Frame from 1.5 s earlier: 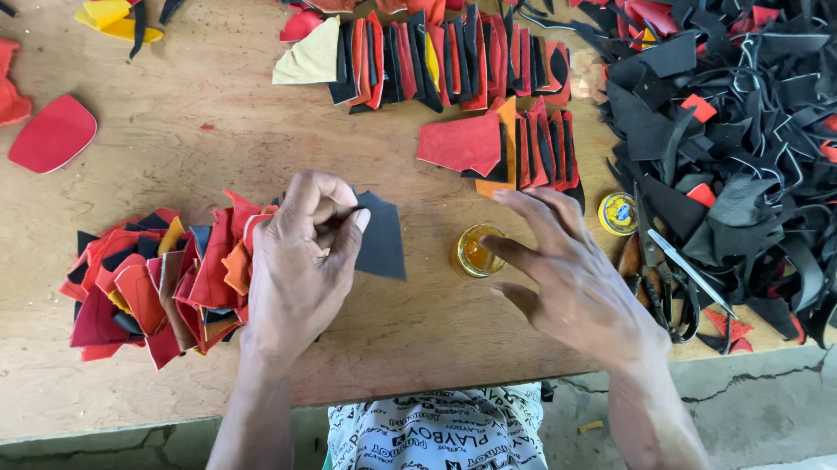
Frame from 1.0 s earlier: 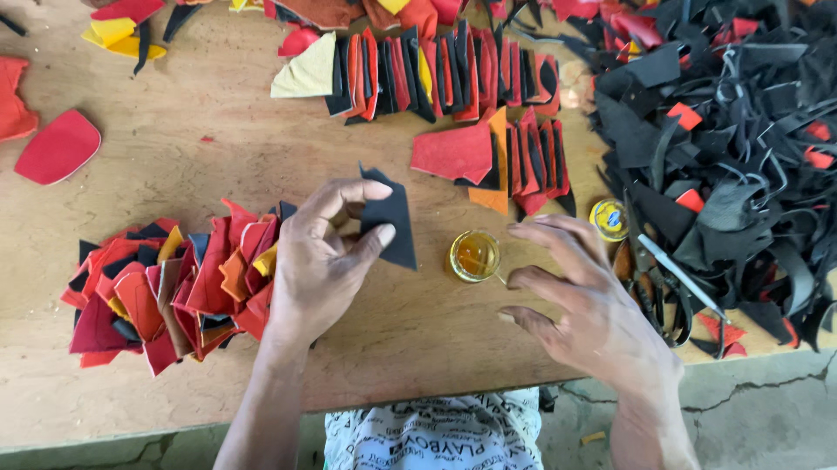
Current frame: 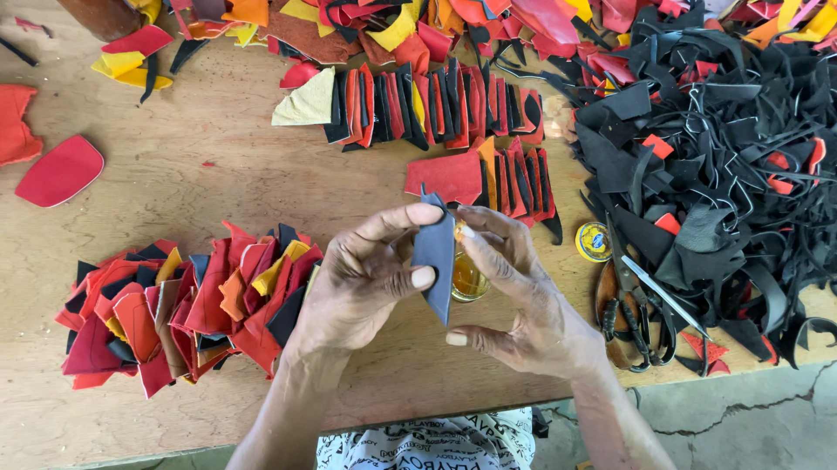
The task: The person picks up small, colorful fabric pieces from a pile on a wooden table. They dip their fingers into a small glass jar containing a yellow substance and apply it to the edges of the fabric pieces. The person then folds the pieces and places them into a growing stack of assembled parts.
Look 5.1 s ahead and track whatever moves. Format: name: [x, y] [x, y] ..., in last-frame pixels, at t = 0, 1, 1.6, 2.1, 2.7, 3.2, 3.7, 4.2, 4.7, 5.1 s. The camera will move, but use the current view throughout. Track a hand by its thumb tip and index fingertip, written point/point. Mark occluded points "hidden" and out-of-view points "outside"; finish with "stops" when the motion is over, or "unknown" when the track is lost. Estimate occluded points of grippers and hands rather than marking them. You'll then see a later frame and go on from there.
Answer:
small blue-black fabric piece: [435, 258] [428, 233] [448, 254] [439, 208] [447, 177] [441, 178] [452, 172] [461, 177] [466, 175] [460, 167]
left hand: [425, 281]/[432, 216] [423, 253]/[422, 193] [439, 270]/[441, 209] [437, 240]/[442, 226] [433, 214]/[452, 182] [437, 184]/[437, 156] [450, 177]/[451, 150] [457, 184]/[457, 153] [458, 190]/[458, 164] [453, 198]/[456, 169]
right hand: [446, 347]/[462, 238] [448, 331]/[455, 264] [470, 258]/[464, 199] [496, 264]/[514, 180] [509, 262]/[534, 174] [506, 247]/[539, 166] [510, 248]/[541, 170] [512, 251]/[544, 173] [518, 256]/[551, 176] [517, 270]/[549, 184]

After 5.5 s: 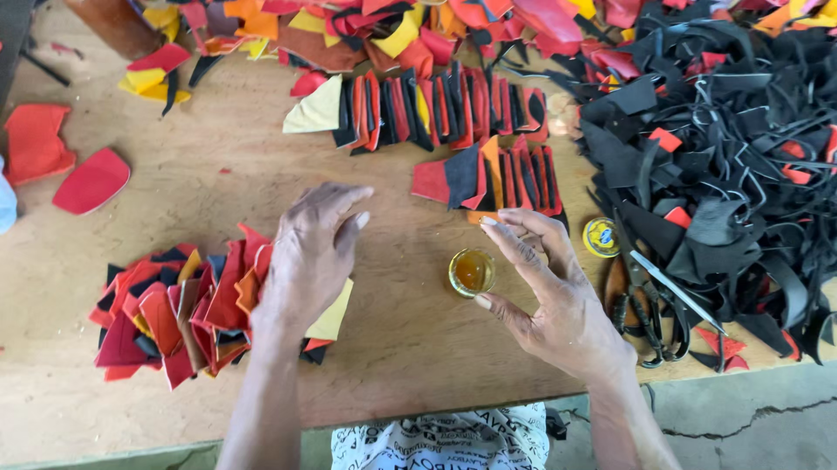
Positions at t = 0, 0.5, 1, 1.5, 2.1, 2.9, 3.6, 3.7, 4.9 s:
tan square fabric piece: [331, 311] [332, 301] [362, 264] [400, 245] [429, 256] [426, 239] [435, 247] [437, 248] [403, 207]
left hand: [361, 219]/[364, 190] [326, 295]/[331, 269] [350, 254]/[341, 232] [400, 250]/[386, 223] [414, 262]/[425, 228] [414, 245]/[421, 210] [420, 252]/[430, 215] [421, 252]/[432, 216] [408, 215]/[392, 180]
right hand: [482, 303]/[486, 226] [466, 316]/[461, 245] [472, 320]/[465, 270] [496, 326]/[493, 284] [465, 331]/[475, 232] [455, 332]/[441, 274] [494, 277]/[458, 241] [493, 290]/[448, 264] [487, 295]/[459, 252]

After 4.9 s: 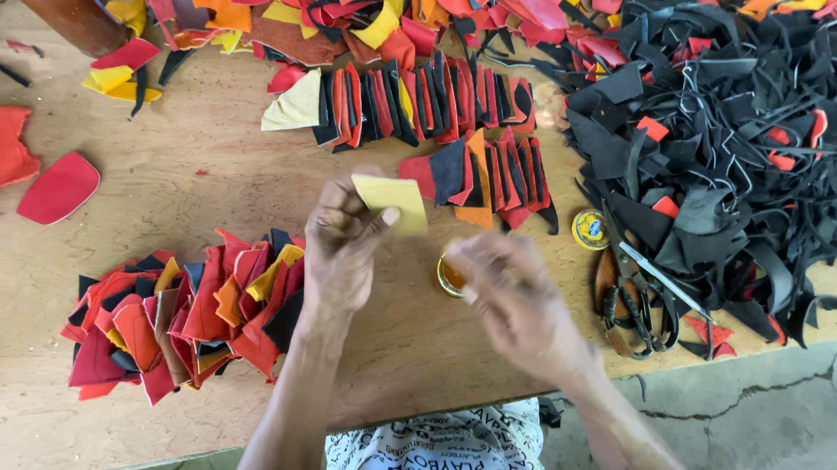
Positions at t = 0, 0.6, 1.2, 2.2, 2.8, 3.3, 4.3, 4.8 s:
tan square fabric piece: [391, 205] [423, 166] [427, 169] [441, 184] [422, 183] stops
loose bunch of colorful fabric pieces: [187, 316] [187, 316] [187, 316] [187, 316] [187, 316] [187, 316] [220, 308] [226, 320]
left hand: [397, 212]/[378, 177] [426, 200]/[423, 176] [430, 182]/[431, 156] [437, 203]/[442, 172] [429, 195]/[445, 163] [402, 235]/[405, 202] [127, 299]/[60, 272] [119, 297]/[57, 273]
right hand: [480, 291]/[451, 249] [484, 214]/[508, 141] [472, 215]/[488, 134] [469, 224]/[488, 138] [483, 205]/[507, 128] [452, 262]/[479, 175] [322, 347]/[263, 234] [318, 355]/[234, 252]

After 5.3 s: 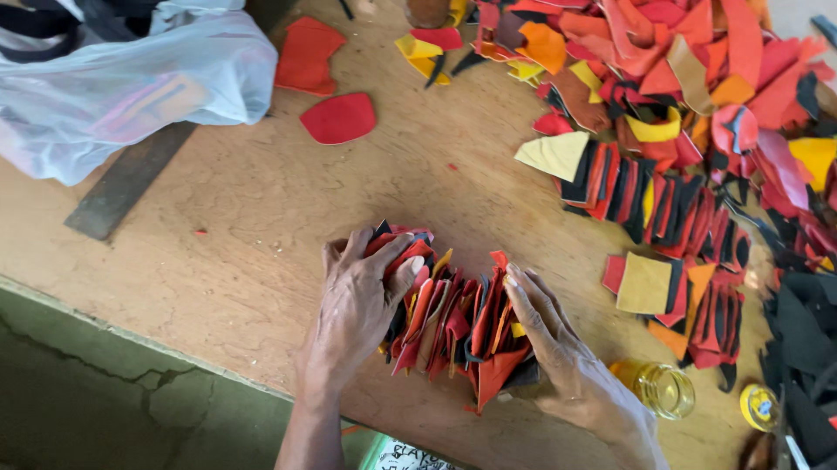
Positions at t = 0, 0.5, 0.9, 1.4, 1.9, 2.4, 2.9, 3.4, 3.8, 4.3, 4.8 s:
red-orange fabric piece: hidden hidden hidden [559, 394] [576, 380] [592, 366] [631, 371] [632, 367] [645, 355] [668, 365] [671, 369]
loose bunch of colorful fabric pieces: [447, 313] [464, 326] [461, 319] stops
small glass jar of yellow glue: [657, 388] [657, 388] [657, 388] [642, 375] [671, 385] [708, 396] stops
left hand: [422, 264]/[412, 234] [434, 277]/[400, 219] [578, 362]/[600, 321] [547, 370]/[567, 351] [537, 386]/[555, 362] [572, 363]/[601, 318] [630, 389]/[652, 351] [627, 373]/[645, 338] [642, 360]/[637, 324] [654, 380]/[671, 337] [659, 384]/[676, 338]
right hand: [542, 388]/[512, 279] [575, 372]/[551, 288] [590, 423]/[669, 319] [604, 383]/[692, 316] [610, 400]/[724, 328] [688, 448]/[693, 390] [660, 434]/[669, 394] [688, 447]/[708, 409] [812, 466]/outside [661, 452]/[763, 367] [654, 449]/[742, 360]

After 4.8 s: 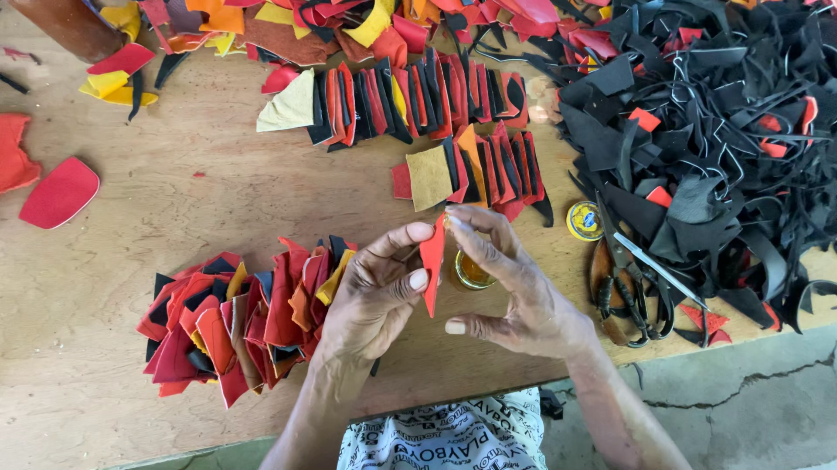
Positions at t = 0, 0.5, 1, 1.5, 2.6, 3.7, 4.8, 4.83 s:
red-orange fabric piece: [433, 261] [425, 248] [426, 239] [439, 268] [434, 207] [432, 174] [417, 182] [417, 182]
left hand: [422, 281]/[427, 231] [416, 264]/[420, 216] [416, 259]/[415, 213] [427, 287]/[432, 238] [422, 245]/[431, 212] [430, 193]/[426, 171] [360, 339]/[348, 293] [361, 337]/[348, 292]
right hand: [448, 337]/[451, 226] [451, 330]/[437, 290] [448, 318]/[429, 288] [464, 283]/[448, 251] [488, 273]/[496, 228] [483, 265]/[499, 210] [464, 308]/[468, 239] [465, 308]/[469, 239]

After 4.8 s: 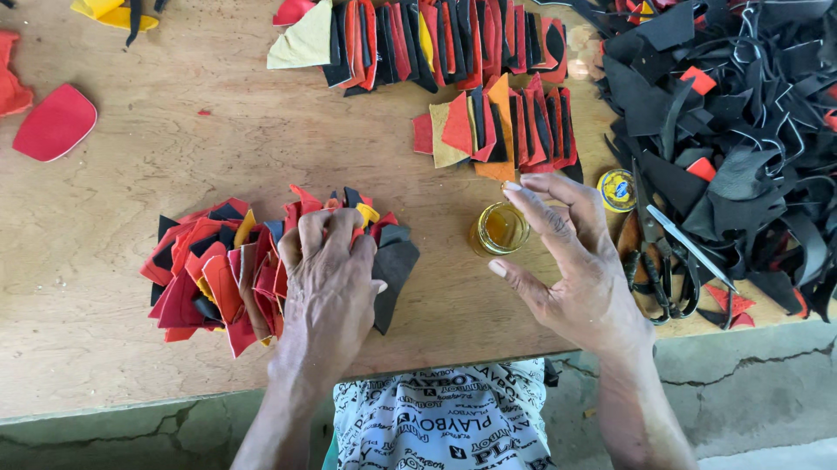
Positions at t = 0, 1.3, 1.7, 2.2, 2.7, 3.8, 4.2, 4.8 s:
large dark gray fabric piece: [394, 277] [424, 279] [432, 260] [442, 261] [443, 258] [434, 204] [470, 247] [443, 213]
left hand: [380, 291]/[368, 244] [404, 269]/[413, 258] [385, 259]/[400, 243] [441, 262]/[438, 201] [442, 263]/[441, 205] [422, 214]/[408, 158] [453, 258]/[456, 202] [436, 224]/[431, 174]
right hand: [495, 268]/[511, 192] [528, 303]/[522, 259] [507, 315]/[536, 238] [471, 330]/[491, 193] [470, 329]/[481, 202] [465, 354]/[455, 326] [504, 233]/[492, 185] [491, 311]/[467, 277]

